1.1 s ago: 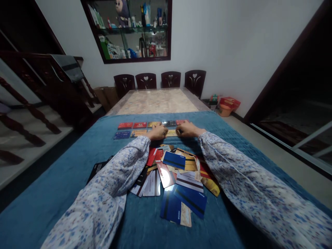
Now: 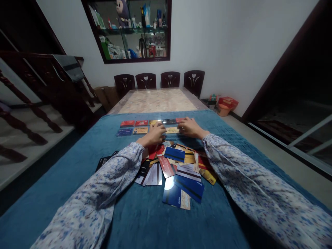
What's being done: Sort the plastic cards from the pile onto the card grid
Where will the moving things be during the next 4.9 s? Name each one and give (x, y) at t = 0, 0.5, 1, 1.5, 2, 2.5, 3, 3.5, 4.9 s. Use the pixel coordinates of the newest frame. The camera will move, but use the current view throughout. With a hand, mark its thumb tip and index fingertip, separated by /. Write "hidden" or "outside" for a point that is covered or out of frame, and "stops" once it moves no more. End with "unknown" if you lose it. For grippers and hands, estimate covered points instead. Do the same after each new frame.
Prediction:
blue plastic card with black stripe: (174, 154) (174, 154) (175, 154) (174, 155) (175, 152) (174, 150) (173, 148) (173, 147) (160, 146)
left hand: (163, 137)/(167, 136) (164, 148)/(169, 144) (164, 158)/(170, 153) (165, 158)/(169, 156) (166, 156)/(169, 157) (163, 149)/(170, 147) (161, 150)/(170, 143) (161, 154)/(170, 142) (150, 151)/(156, 141)
right hand: (180, 131)/(177, 131) (179, 140)/(179, 141) (179, 156)/(176, 150) (178, 163)/(177, 155) (181, 156)/(179, 156) (183, 149)/(178, 148) (183, 151)/(176, 143) (182, 152)/(176, 142) (168, 152)/(166, 142)

